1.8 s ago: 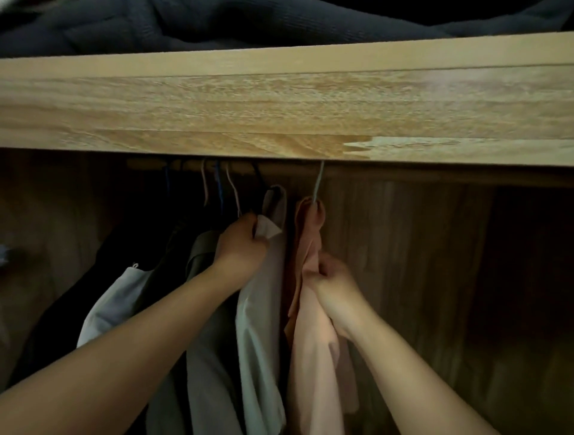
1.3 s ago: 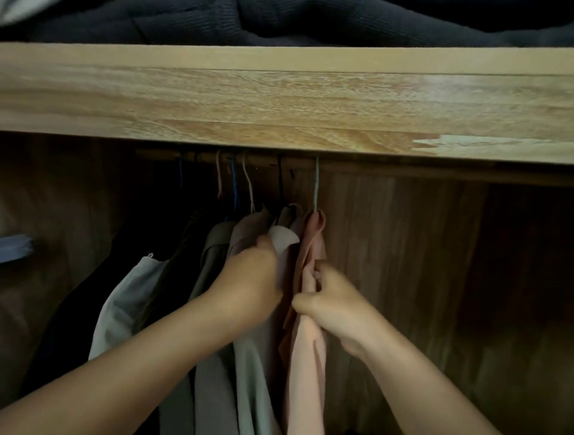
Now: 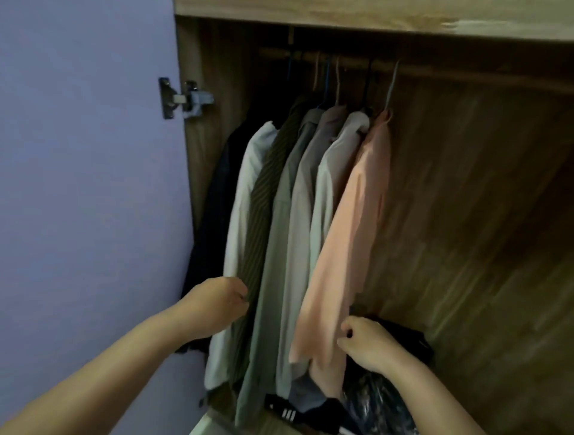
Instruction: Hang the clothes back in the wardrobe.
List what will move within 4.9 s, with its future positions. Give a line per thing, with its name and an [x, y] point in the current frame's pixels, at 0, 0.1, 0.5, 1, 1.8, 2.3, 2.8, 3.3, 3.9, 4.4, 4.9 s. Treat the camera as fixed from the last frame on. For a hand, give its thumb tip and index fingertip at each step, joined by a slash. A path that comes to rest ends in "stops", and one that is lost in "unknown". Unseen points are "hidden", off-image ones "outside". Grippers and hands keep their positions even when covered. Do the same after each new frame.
left hand: [246, 298]/[249, 289] [211, 325]/[213, 315] outside unknown
right hand: [336, 334]/[336, 331] [315, 351]/[318, 343] outside/[166, 421] unknown

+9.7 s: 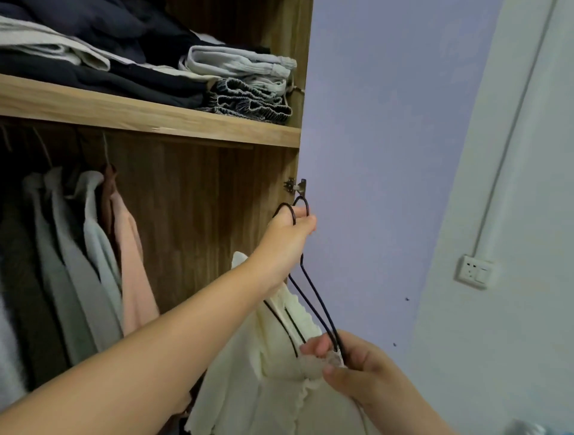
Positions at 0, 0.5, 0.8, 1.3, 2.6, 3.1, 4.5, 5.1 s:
cream tops on black hangers: [278, 381] [261, 278] [241, 255] [185, 230] [178, 250] [153, 325] [153, 325] hidden
left hand: [311, 213]/[318, 216] [264, 226]/[270, 231] [214, 209]/[222, 211] [156, 175]/[165, 178] [161, 211]/[143, 183] [171, 281]/[159, 265] unknown
right hand: [329, 378]/[317, 366] [256, 246]/[243, 233] [230, 226]/[228, 215] [190, 199]/[182, 181] [166, 219]/[168, 196] [207, 279]/[203, 275] outside unknown

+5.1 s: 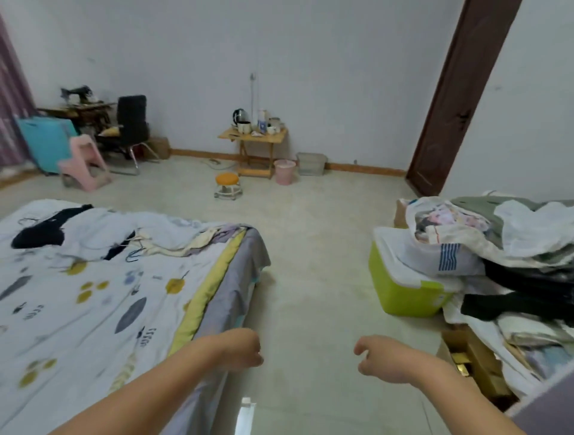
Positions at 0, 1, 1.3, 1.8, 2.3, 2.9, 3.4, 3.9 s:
light grey printed T-shirt on pink hanger: [175, 231] [175, 231] [175, 231] [175, 231] [175, 231] [181, 228] [200, 204] [256, 161]
pale yellow polo on black hanger: [175, 248] [175, 248] [175, 248] [175, 248] [175, 248] [154, 232] [183, 177] [246, 143]
lavender top on blue hanger: [224, 235] [224, 235] [224, 235] [224, 235] [224, 235] [225, 230] [172, 185] [233, 170]
left hand: [257, 354]/[245, 356] [167, 254]/[168, 259] [164, 243]/[168, 245] [158, 234]/[162, 236] [161, 245]/[154, 250] [167, 231]/[164, 233] [190, 180]/[188, 179] [244, 149]/[242, 149]
right hand: [358, 361]/[352, 346] [236, 234]/[235, 237] [223, 223]/[224, 229] [189, 218]/[189, 220] [185, 243]/[183, 243] [186, 243]/[183, 243] [202, 193]/[199, 188] [262, 145]/[263, 136]

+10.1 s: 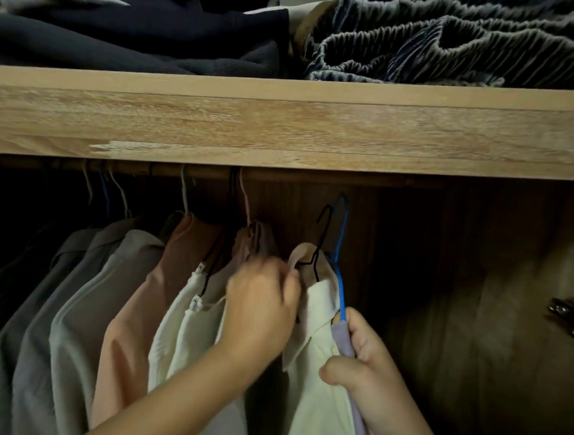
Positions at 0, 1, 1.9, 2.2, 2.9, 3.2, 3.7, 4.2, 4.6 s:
pale yellow polo on black hanger: [318, 377] [273, 327] [231, 430] outside outside outside hidden hidden hidden
lavender top on blue hanger: [345, 350] [338, 334] outside outside outside outside hidden hidden hidden
left hand: [295, 267]/[292, 282] [269, 241]/[262, 229] [241, 317]/[242, 260] [237, 328]/[246, 277] unknown
right hand: [318, 377]/[314, 338] [332, 291]/[322, 254] [284, 331]/[295, 309] [268, 342]/[281, 316] outside unknown

